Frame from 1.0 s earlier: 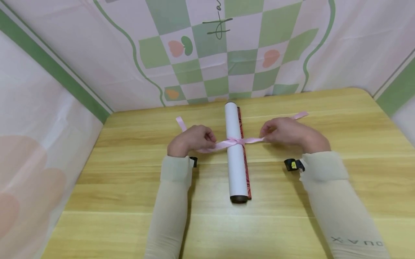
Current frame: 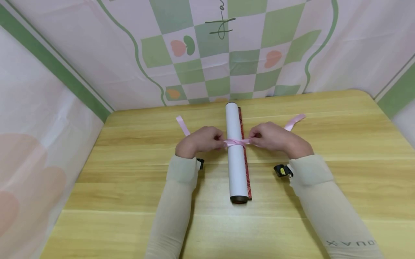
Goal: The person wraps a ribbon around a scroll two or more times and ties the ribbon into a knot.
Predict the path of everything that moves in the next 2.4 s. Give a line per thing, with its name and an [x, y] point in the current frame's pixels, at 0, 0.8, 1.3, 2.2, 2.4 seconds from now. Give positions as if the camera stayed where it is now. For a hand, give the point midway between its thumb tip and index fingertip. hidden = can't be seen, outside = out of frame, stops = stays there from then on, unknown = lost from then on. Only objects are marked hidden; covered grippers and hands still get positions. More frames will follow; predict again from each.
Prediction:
left hand: [232, 146] [231, 148] [229, 148] [236, 141] [236, 137]

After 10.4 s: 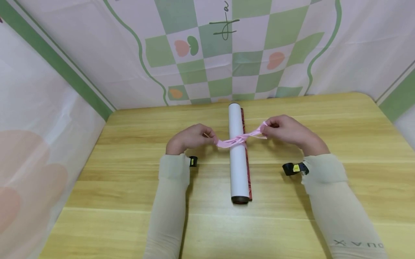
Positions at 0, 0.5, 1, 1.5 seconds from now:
right hand: [270, 131] [274, 132] [276, 135] [278, 136]

